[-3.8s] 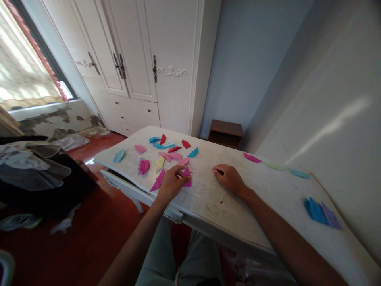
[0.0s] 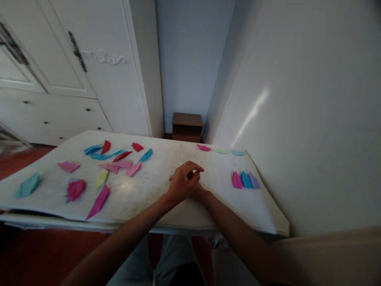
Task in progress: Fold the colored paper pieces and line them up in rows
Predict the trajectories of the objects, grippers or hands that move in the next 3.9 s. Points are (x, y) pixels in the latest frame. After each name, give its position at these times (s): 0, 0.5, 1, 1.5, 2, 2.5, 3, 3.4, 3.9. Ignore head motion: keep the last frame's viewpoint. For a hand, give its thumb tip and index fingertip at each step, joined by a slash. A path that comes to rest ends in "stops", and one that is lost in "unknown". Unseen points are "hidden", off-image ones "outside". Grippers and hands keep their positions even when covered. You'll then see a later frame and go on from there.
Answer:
blue paper boat: (146, 155) (146, 155) (146, 157) (160, 155) (231, 153) (239, 158) (237, 159) (237, 159) (238, 156)
left hand: (190, 174)/(195, 173) (142, 188)/(149, 185) (141, 188)/(147, 184) (143, 187)/(150, 183) (173, 187)/(179, 185) stops

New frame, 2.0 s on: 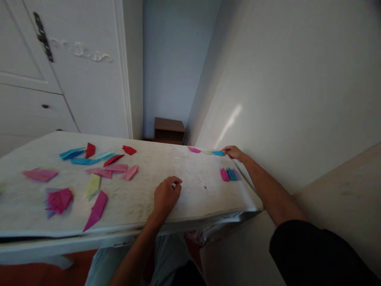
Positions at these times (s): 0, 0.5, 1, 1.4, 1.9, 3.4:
left hand: (177, 185)/(181, 183) (177, 185)/(181, 183) (176, 185)/(180, 184) (177, 184)/(180, 183) (176, 184)/(180, 183) (96, 216)/(84, 214)
right hand: (221, 152)/(221, 153) (226, 156)/(227, 158) (225, 158)/(222, 157) (224, 164)/(224, 162) (225, 162)/(224, 158) (176, 178)/(182, 183)

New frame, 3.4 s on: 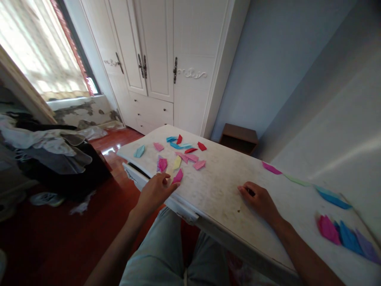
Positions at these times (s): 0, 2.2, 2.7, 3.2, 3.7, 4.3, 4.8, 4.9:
magenta paper boat: (177, 177) (300, 186) (302, 185) (302, 184) (298, 185) stops
left hand: (177, 183)/(170, 177) (293, 177)/(287, 176) (301, 186)/(298, 182) (299, 185)/(299, 179) (296, 189)/(295, 187) (212, 186)/(210, 183) (214, 194)/(209, 189) (214, 192)/(209, 187)

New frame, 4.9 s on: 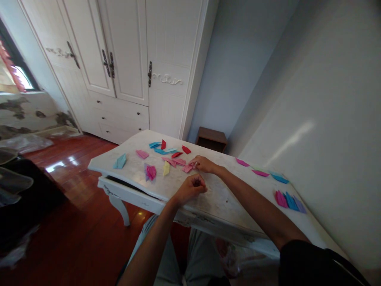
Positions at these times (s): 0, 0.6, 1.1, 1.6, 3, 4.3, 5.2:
light pink paper crane: (188, 168) (191, 169) (194, 168) (205, 171) (210, 173) (269, 192) (270, 190)
left hand: (208, 190)/(203, 186) (209, 189)/(202, 187) (208, 186)/(201, 185) (203, 173)/(199, 167) (205, 175)/(204, 180) (208, 179)/(204, 181) (209, 179)/(204, 181)
right hand: (194, 167)/(189, 166) (199, 171)/(195, 165) (199, 169)/(196, 170) (210, 177)/(209, 178) (213, 176)/(211, 177) (273, 194)/(276, 201) (266, 199)/(264, 193)

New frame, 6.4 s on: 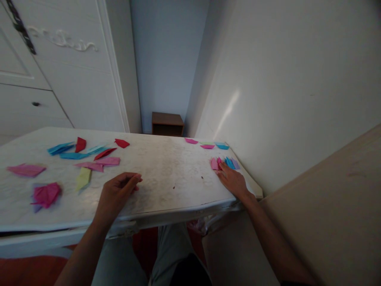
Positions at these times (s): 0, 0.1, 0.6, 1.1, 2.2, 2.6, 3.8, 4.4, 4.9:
magenta paper crane: (46, 195) (46, 195) (46, 195) (46, 195) (47, 198) (50, 195) (178, 167) (175, 160) (185, 149)
left hand: (142, 176)/(141, 179) (142, 176)/(141, 179) (138, 176)/(140, 182) (112, 180)/(117, 185) (36, 213)/(37, 204) (31, 214)/(27, 207) (171, 161)/(171, 161) (173, 159)/(171, 156) (184, 148)/(180, 144)
right hand: (219, 172)/(219, 163) (220, 172)/(219, 162) (182, 171)/(194, 178) (174, 167)/(183, 176) (172, 171)/(183, 178) (172, 171)/(183, 178) (177, 159)/(175, 168) (177, 158)/(177, 159) (175, 160)/(176, 166)

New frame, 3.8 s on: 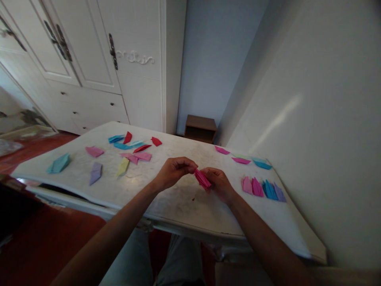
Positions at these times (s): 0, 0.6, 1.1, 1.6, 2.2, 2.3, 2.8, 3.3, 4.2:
magenta paper crane: (202, 179) (201, 169) (214, 160) (235, 173) (235, 179) stops
left hand: (196, 170)/(196, 169) (199, 169)/(197, 164) (213, 159)/(209, 153) (231, 174)/(234, 169) (232, 177)/(233, 173) (232, 178)/(234, 173) (235, 176)/(232, 170) (213, 165)/(214, 160) (160, 177)/(165, 176)
right hand: (203, 170)/(199, 177) (204, 168)/(203, 168) (201, 169)/(200, 175) (198, 177)/(197, 176) (203, 175)/(199, 177) unknown

